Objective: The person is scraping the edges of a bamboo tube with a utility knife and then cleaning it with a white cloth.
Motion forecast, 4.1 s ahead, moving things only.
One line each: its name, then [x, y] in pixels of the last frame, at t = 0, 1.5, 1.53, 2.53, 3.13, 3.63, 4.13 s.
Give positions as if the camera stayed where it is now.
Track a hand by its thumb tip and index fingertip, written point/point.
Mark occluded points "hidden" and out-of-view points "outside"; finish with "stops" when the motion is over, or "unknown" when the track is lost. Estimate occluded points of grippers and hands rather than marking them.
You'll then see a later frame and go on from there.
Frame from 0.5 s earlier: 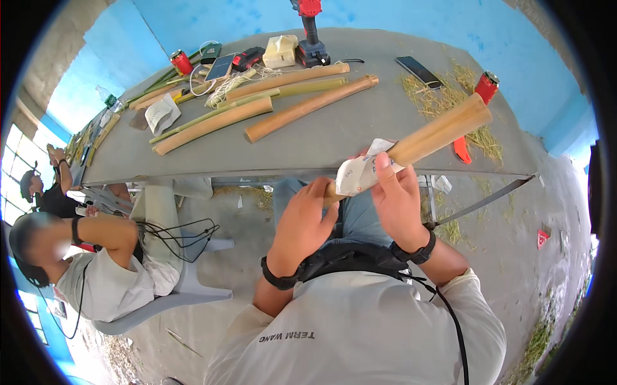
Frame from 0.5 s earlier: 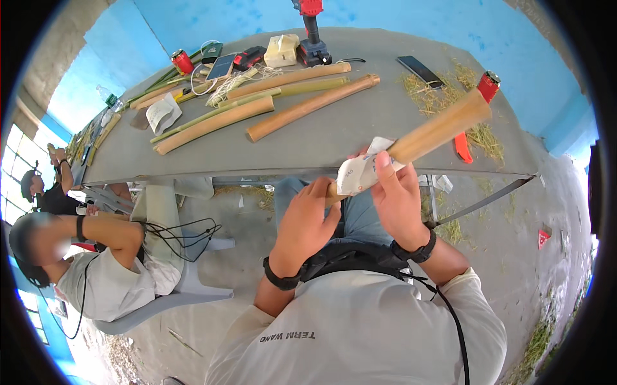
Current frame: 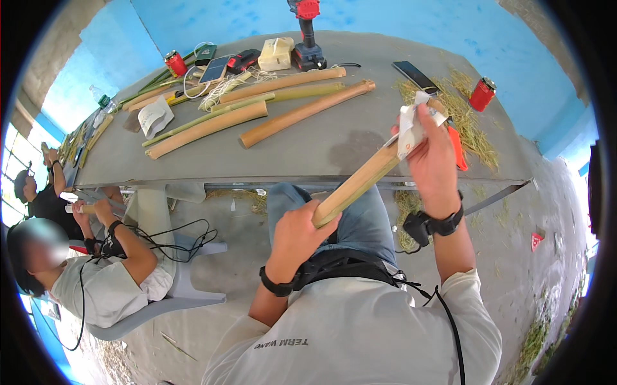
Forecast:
short tan and green bamboo tube: [383, 162] [393, 157] [390, 159] [390, 147] [390, 153] [384, 152] [369, 148]
crumpled white wiping cloth: [413, 127] [403, 140] [401, 142] [368, 170] [385, 156] [387, 139] [364, 145]
left hand: [338, 217]/[322, 215] [346, 221]/[336, 211] [345, 221]/[335, 212] [362, 219]/[346, 214] [349, 237]/[337, 239] [346, 221]/[332, 220] [340, 236]/[326, 243]
right hand: [419, 111]/[405, 110] [419, 122]/[402, 125] [413, 125]/[395, 129] [382, 141]/[367, 140] [408, 127]/[385, 124] [407, 114]/[384, 114] [390, 114]/[370, 114]

